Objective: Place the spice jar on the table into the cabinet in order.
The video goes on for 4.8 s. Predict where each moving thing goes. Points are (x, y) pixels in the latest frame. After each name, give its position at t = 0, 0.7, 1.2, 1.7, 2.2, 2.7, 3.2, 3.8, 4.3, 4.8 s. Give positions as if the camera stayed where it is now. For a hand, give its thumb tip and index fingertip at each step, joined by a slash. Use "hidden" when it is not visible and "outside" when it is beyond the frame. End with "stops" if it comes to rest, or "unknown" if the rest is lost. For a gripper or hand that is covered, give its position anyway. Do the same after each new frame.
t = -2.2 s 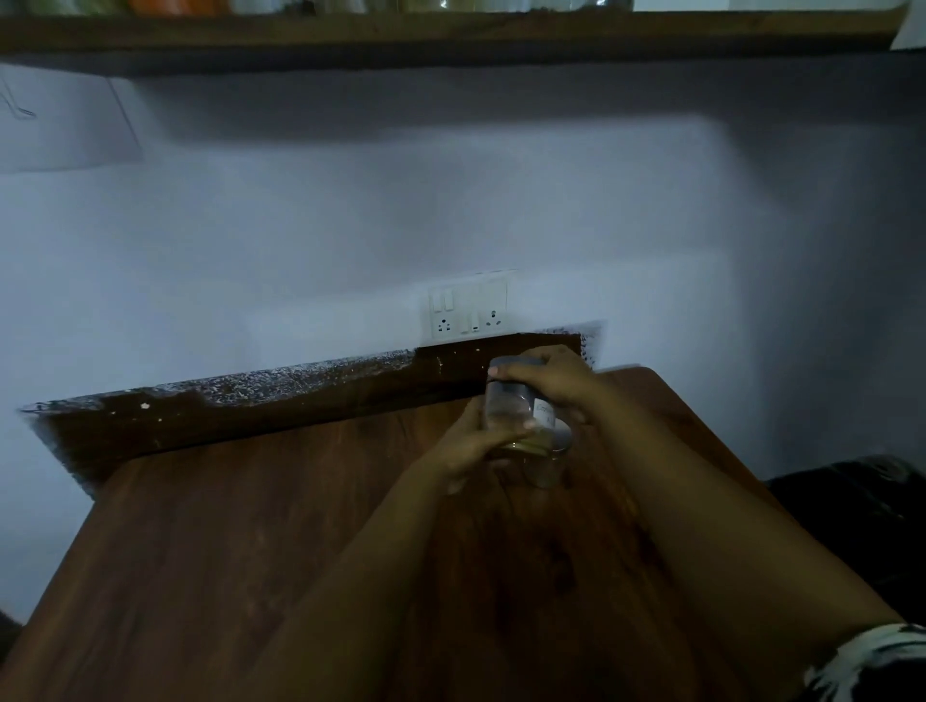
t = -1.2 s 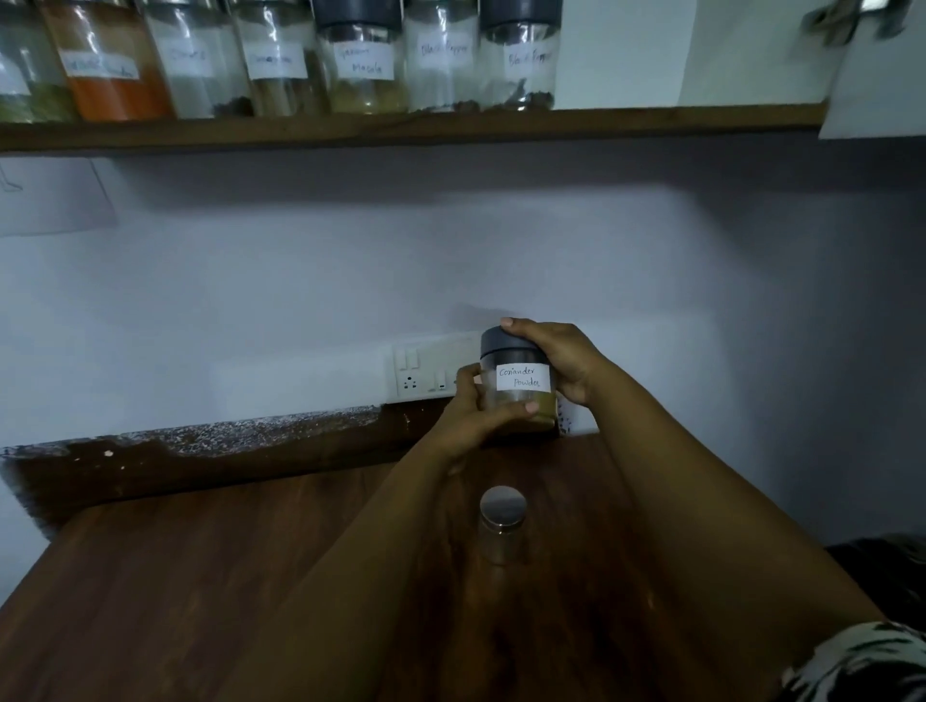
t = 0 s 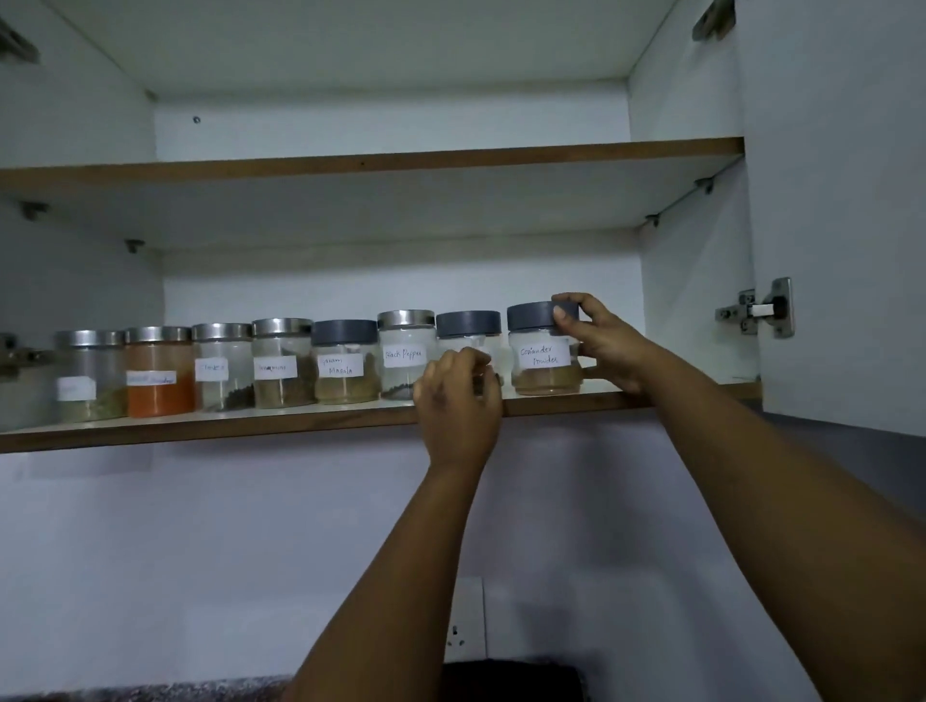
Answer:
steel-lidded cinnamon stick jar: outside outside outside outside outside outside outside outside (572, 603) (637, 362)
left hand: (486, 372)/(485, 367) (467, 389)/(467, 398) (467, 389)/(467, 399) (476, 459)/(464, 424) outside outside outside outside (583, 670)/(524, 574) (632, 417)/(587, 368)
right hand: (551, 311)/(548, 302) (545, 314)/(554, 323) (551, 312)/(555, 328) (559, 433)/(591, 391) outside outside outside (475, 678)/(493, 667) (578, 540)/(554, 540) (645, 428)/(647, 355)

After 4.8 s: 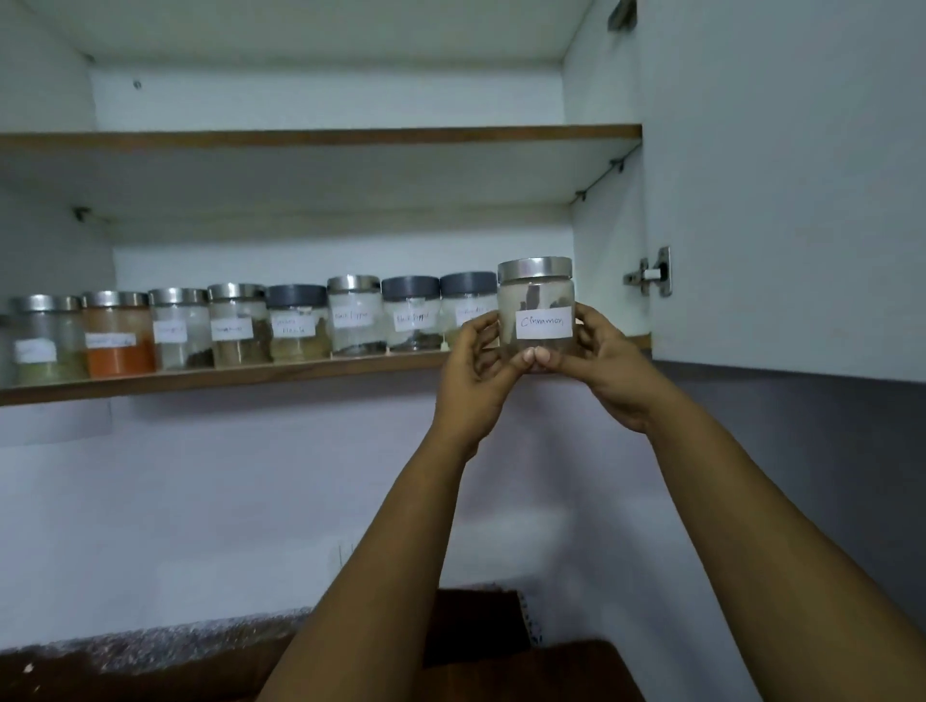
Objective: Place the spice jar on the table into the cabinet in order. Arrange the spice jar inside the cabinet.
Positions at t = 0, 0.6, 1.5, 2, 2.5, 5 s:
left hand: (530, 354)/(500, 318) (478, 349)/(475, 356) (507, 353)/(476, 357) (450, 379)/(423, 343) (153, 369)/(127, 330) (140, 212)/(148, 234)
right hand: (536, 360)/(550, 307) (534, 331)/(549, 304) (531, 333)/(575, 284) (489, 385)/(510, 353) (188, 355)/(205, 326) (186, 226)/(185, 219)

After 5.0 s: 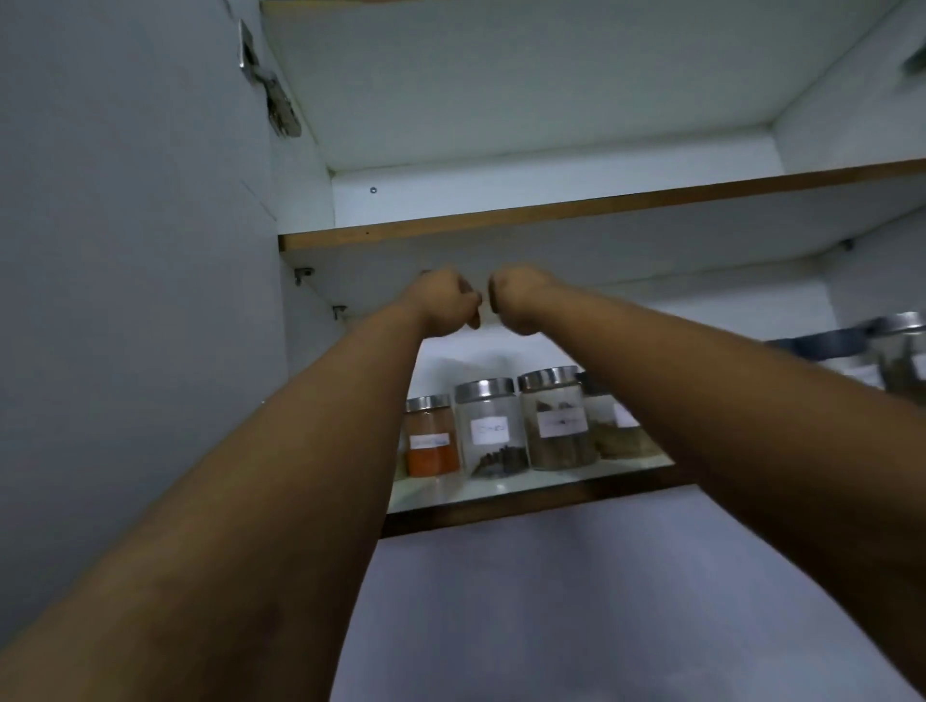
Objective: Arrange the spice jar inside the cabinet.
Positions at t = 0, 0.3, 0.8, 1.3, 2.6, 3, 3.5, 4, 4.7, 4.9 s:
grey-lidded coriander powder jar: (842, 362) (842, 362) (842, 362) (842, 362) (842, 362) (842, 362) (842, 362) (842, 362) (833, 381) (792, 385)
steel-lidded brown cinnamon jar: (557, 418) (557, 418) (543, 421) (536, 422) (564, 416) stops
grey-lidded garam masala jar: (619, 421) (619, 421) (619, 421) (619, 421) (627, 413) (601, 413) (594, 413) stops
steel-lidded black pepper jar: (702, 391) (702, 391) (702, 391) (702, 391) (690, 400) (661, 403) (641, 404) (656, 405) stops
grey-lidded black pepper jar: (781, 347) (781, 347) (781, 347) (781, 347) (781, 347) (781, 347) (781, 347) (781, 347) (763, 392) (737, 393)
left hand: (477, 296)/(476, 321) (529, 362)/(519, 352) (488, 388)/(500, 378) (492, 395)/(498, 381) (641, 388)/(617, 375) (605, 394)/(593, 385) (601, 391)/(583, 376) (664, 297)/(638, 328) (775, 361)/(752, 353) (740, 368)/(726, 359)
right hand: (512, 309)/(498, 303) (568, 340)/(547, 338) (536, 380)/(534, 374) (519, 382)/(535, 375) (679, 354)/(667, 345) (643, 361)/(656, 356) (636, 366)/(631, 358) (687, 321)/(674, 290) (818, 347)/(822, 347) (777, 359)/(780, 353)

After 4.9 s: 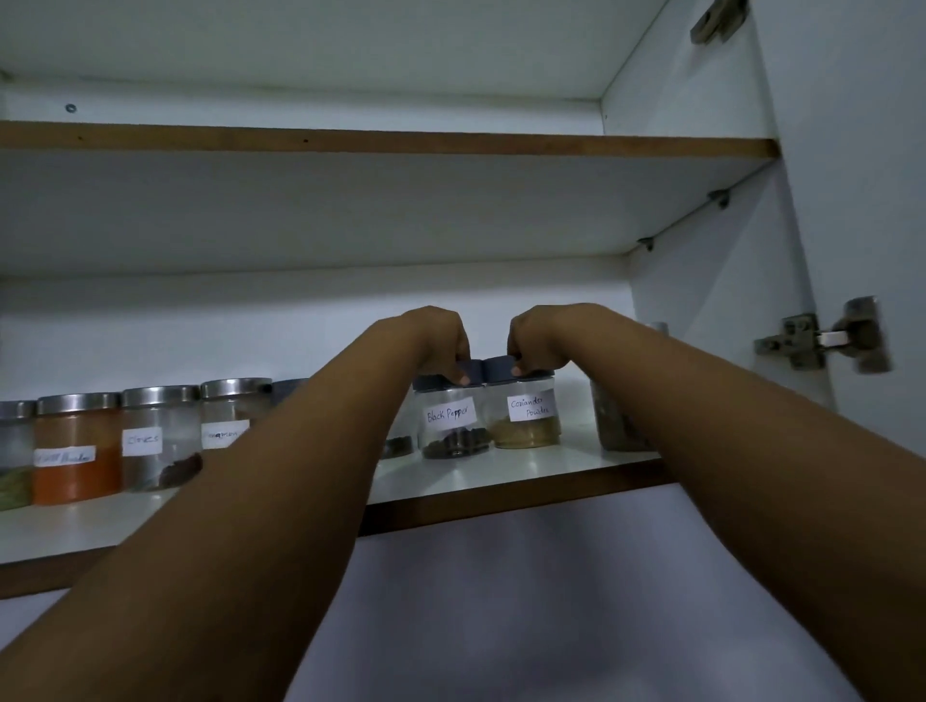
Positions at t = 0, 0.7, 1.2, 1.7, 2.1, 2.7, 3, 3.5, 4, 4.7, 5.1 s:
steel-lidded cinnamon stick jar: (622, 412) (622, 412) (622, 412) (633, 387) (568, 393) stops
left hand: (464, 378)/(463, 366) (459, 378)/(453, 368) (551, 352)/(538, 355) (612, 439)/(594, 480) (610, 443)/(589, 473) (611, 441)/(590, 473) (611, 441)/(591, 473) (610, 442)/(585, 472) (610, 452)/(596, 476) outside/(525, 642) unknown
right hand: (512, 369)/(528, 362) (492, 372)/(504, 366) (538, 261)/(528, 252) (626, 332)/(626, 332) (563, 354)/(563, 347) (532, 351)/(530, 317) (505, 366)/(496, 358) (508, 362)/(497, 336) (565, 397)/(568, 357) outside/(720, 581) unknown

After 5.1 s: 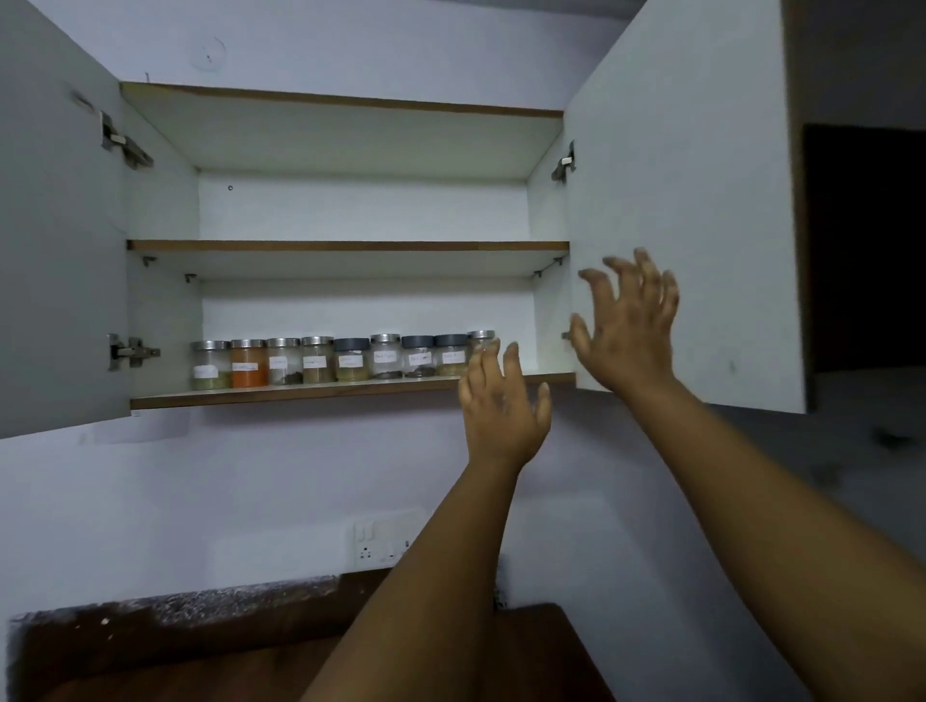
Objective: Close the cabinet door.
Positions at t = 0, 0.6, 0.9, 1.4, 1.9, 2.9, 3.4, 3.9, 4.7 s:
wooden cabinet door, white inside: (680, 210) (683, 191) (626, 189) (530, 235) (481, 256) stops
wooden cabinet door, white inside: (61, 232) (61, 232) (61, 232) (61, 232) (61, 232) (61, 232) (61, 232) (61, 232) outside
left hand: (542, 388)/(512, 353) (745, 389)/(717, 358) (630, 394)/(623, 374) (463, 399)/(466, 387) (380, 400)/(381, 393) (374, 428)/(369, 399) (274, 493)/(250, 452) outside outside
right hand: (581, 321)/(590, 278) (744, 323)/(759, 316) (637, 327)/(647, 317) (461, 337)/(487, 292) (374, 358)/(392, 320) (376, 423)/(398, 392) (282, 478)/(306, 427) outside outside

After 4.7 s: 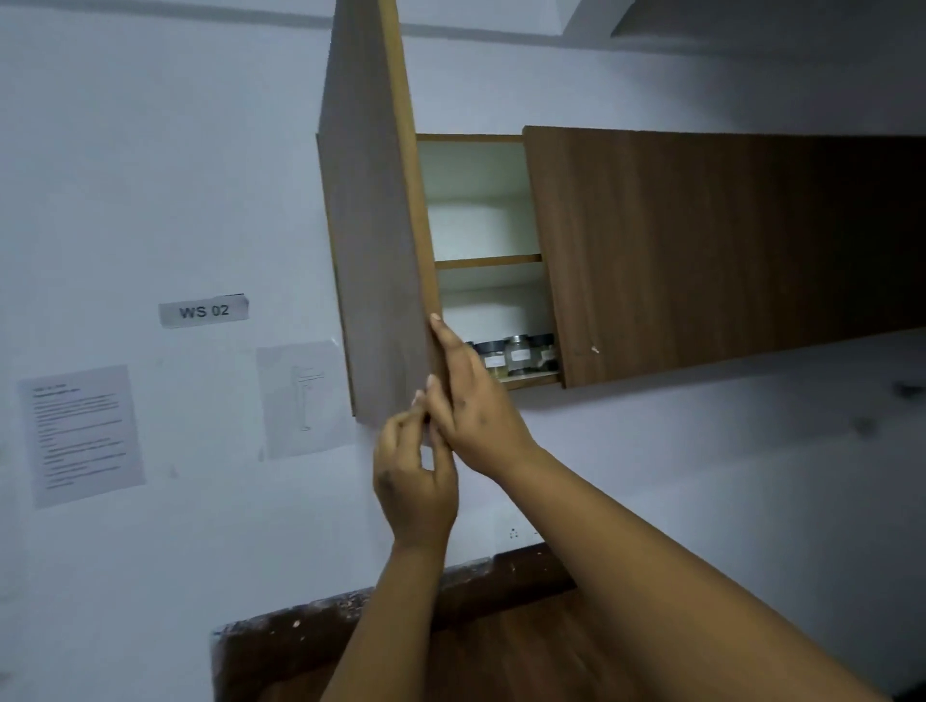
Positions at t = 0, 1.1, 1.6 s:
wooden cabinet door, white inside: (379, 217) (435, 265) (431, 278)
left hand: (428, 422)/(425, 407) (561, 399)/(548, 371) (554, 386)/(538, 367)
right hand: (431, 374)/(435, 312) (566, 384)/(571, 349) (569, 364)/(572, 341)

